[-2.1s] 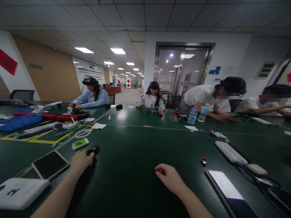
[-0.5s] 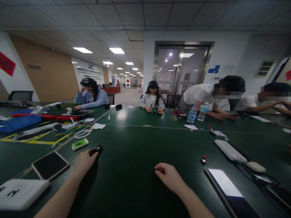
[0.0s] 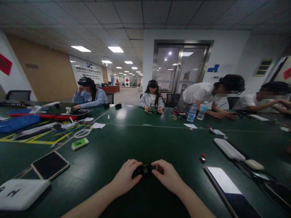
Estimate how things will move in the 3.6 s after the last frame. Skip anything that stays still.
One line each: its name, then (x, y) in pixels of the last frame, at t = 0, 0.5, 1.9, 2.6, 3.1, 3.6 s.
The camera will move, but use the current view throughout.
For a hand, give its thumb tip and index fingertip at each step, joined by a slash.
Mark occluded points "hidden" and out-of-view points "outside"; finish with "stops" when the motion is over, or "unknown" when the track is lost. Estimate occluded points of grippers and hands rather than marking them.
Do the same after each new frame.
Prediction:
small USB receiver: (146, 170) (152, 163) (168, 150) (147, 175) (147, 176) (142, 170)
right hand: (154, 172)/(151, 167) (153, 166)/(152, 163) (168, 153)/(169, 150) (147, 181)/(144, 176) (147, 181)/(144, 175) (151, 174)/(150, 167)

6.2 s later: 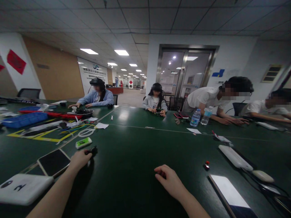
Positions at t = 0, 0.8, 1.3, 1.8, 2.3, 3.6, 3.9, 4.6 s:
black computer mouse: (91, 152) (93, 153) (110, 157) (130, 161) (146, 177) stops
small USB receiver: hidden hidden hidden (134, 161) (150, 178) (174, 155) (167, 162) (152, 179)
right hand: (157, 176)/(154, 172) (157, 176)/(154, 172) (157, 176)/(154, 171) (157, 176)/(153, 172) (150, 185)/(146, 177) (173, 156)/(174, 155) (172, 156)/(172, 157) (152, 184)/(151, 181)

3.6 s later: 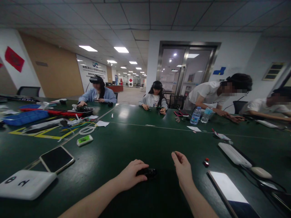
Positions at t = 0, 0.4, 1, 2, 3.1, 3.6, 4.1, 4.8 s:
black computer mouse: (147, 173) (147, 174) (147, 174) (147, 175) (131, 159) hidden hidden (93, 147)
small USB receiver: (174, 152) (167, 159) (153, 175) (152, 177) (135, 159) hidden hidden hidden
left hand: (146, 179)/(149, 167) (145, 182)/(150, 166) (145, 181)/(150, 168) (145, 181)/(150, 168) (131, 164)/(133, 157) unknown
right hand: (174, 153)/(174, 152) (172, 153)/(172, 154) (152, 180)/(151, 177) (151, 182)/(149, 177) (156, 171)/(153, 167) (157, 173)/(153, 168) stops

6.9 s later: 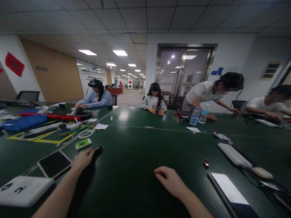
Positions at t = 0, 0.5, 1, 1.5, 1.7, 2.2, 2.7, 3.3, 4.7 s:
black computer mouse: (96, 152) (93, 151) (142, 170) (147, 180) stops
small USB receiver: hidden hidden (147, 171) (150, 170) (151, 169) (155, 168) (163, 161) (160, 165) hidden
left hand: (94, 151)/(93, 150) (95, 152)/(92, 153) (142, 175)/(144, 166) (148, 191)/(151, 178) (148, 189)/(152, 176) (147, 186)/(152, 175) (144, 186)/(151, 173) stops
right hand: (157, 176)/(153, 172) (157, 176)/(153, 173) (158, 172)/(154, 167) (153, 188)/(150, 183) (153, 187)/(150, 182) (157, 171)/(155, 168) (161, 163)/(161, 163) (159, 168)/(159, 164) (152, 185)/(148, 181)

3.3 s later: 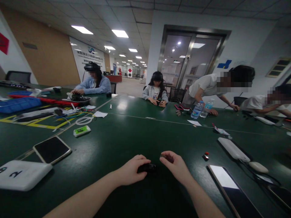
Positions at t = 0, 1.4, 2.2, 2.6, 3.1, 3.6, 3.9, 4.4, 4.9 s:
black computer mouse: (146, 168) (147, 168) (93, 136) stops
left hand: (146, 174)/(153, 162) (145, 175)/(153, 163) (91, 137)/(93, 134) (90, 137)/(92, 134) (91, 138)/(92, 135) (91, 138)/(92, 135) (91, 137)/(86, 136) (92, 138)/(87, 136) (93, 139)/(88, 138)
right hand: (161, 159)/(160, 155) (153, 175)/(149, 170) (157, 166)/(153, 164) stops

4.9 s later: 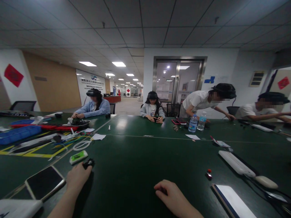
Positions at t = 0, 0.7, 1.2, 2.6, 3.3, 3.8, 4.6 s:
black computer mouse: (88, 163) (102, 163) (147, 198) (144, 200) (145, 198) (145, 199) (102, 162)
left hand: (89, 165)/(84, 165) (102, 165)/(100, 162) (142, 208)/(149, 195) (139, 210)/(149, 197) (143, 209)/(149, 196) (143, 209)/(149, 195) (104, 164)/(101, 163)
right hand: (157, 193)/(154, 190) (157, 192)/(153, 188) (153, 213)/(149, 195) (166, 171)/(165, 169) (152, 205)/(149, 199) (150, 209)/(147, 203) (160, 189)/(156, 183)

